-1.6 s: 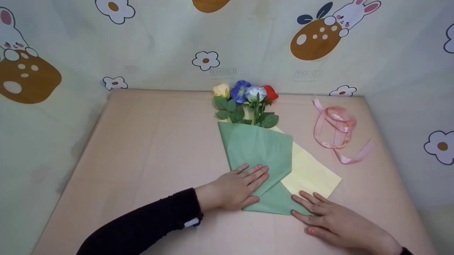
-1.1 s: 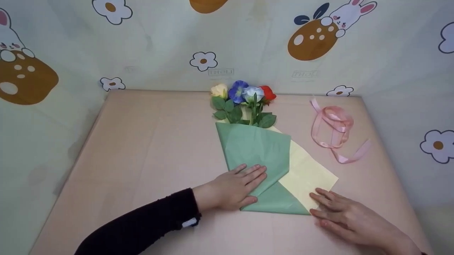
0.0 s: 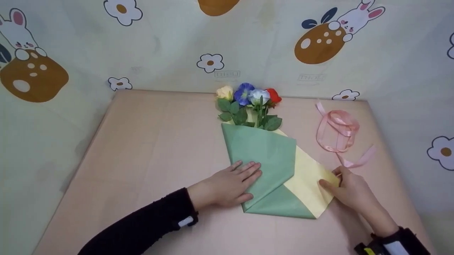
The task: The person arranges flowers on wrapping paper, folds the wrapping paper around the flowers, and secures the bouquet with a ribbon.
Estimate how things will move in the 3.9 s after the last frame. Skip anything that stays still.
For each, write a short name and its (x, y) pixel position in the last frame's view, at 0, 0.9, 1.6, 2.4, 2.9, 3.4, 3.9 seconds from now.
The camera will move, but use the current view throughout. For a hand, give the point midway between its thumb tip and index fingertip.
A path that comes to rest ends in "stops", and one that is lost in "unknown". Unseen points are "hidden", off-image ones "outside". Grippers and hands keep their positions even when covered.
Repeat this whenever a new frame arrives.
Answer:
green and yellow wrapping paper: (271, 169) (267, 166) (255, 162) (250, 163) stops
right hand: (324, 183) (293, 171) (264, 176) (248, 173) (249, 176) (251, 175) (247, 175)

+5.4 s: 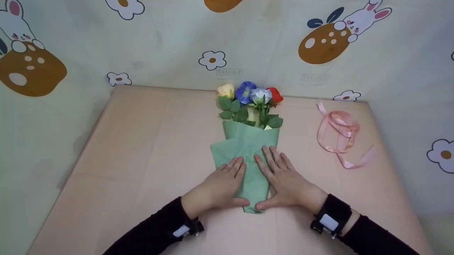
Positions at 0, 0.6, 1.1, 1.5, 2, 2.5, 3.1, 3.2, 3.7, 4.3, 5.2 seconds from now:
left hand: (245, 185) (240, 172) (238, 166) (241, 176) (246, 184) (250, 182) unknown
right hand: (253, 182) (250, 179) (248, 181) (248, 183) (249, 187) (253, 165) (261, 148) (259, 154) (252, 180) (251, 185) (248, 194)

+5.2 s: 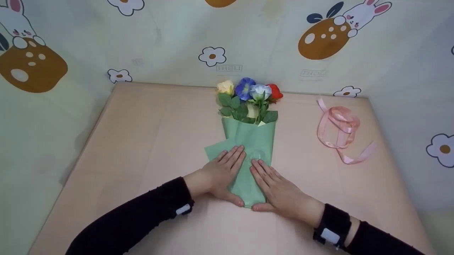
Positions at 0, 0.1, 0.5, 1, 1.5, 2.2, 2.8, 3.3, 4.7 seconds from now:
left hand: (243, 180) (240, 179) (223, 171) (246, 170) (242, 174) (243, 174) (243, 173) (237, 172) (231, 153)
right hand: (248, 189) (248, 189) (248, 189) (248, 189) (254, 182) unknown

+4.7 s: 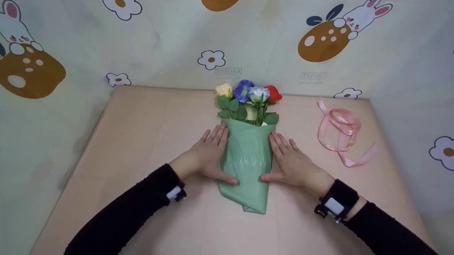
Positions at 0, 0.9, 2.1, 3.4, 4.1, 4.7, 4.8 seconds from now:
left hand: (230, 157) (246, 171) (239, 172) (258, 178) (259, 179) (240, 170) (240, 171)
right hand: (262, 159) (253, 170) unknown

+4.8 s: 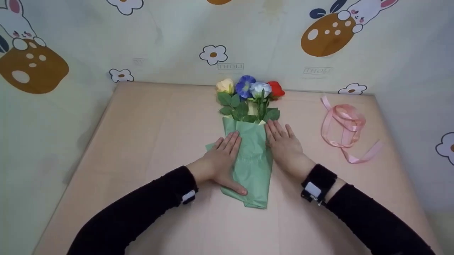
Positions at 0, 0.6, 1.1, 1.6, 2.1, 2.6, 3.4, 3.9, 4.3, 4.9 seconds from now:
pink satin ribbon: (346, 127) (346, 127) (346, 127) (346, 127) (346, 127) (346, 127) (345, 125) (322, 132) (293, 144) (283, 152)
left hand: (241, 166) (239, 159) (224, 125) (224, 148) (227, 170) (227, 163) (228, 139) (236, 146) (243, 151) (245, 172)
right hand: (266, 137) (272, 140) (306, 133) (284, 150) (266, 164) (271, 159) (323, 139) (288, 141) (251, 161) (248, 169)

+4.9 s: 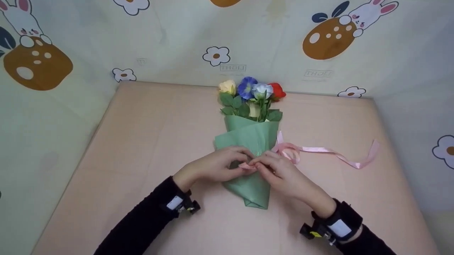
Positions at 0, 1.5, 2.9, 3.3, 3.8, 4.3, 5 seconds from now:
pink satin ribbon: (285, 152) (257, 149) (250, 175) (252, 201) (253, 211) stops
left hand: (247, 172) (141, 143) (204, 174) (204, 195) (205, 190) (214, 147) (248, 165)
right hand: (250, 169) (360, 164) (288, 184) (292, 209) (282, 195) (266, 181) (264, 179)

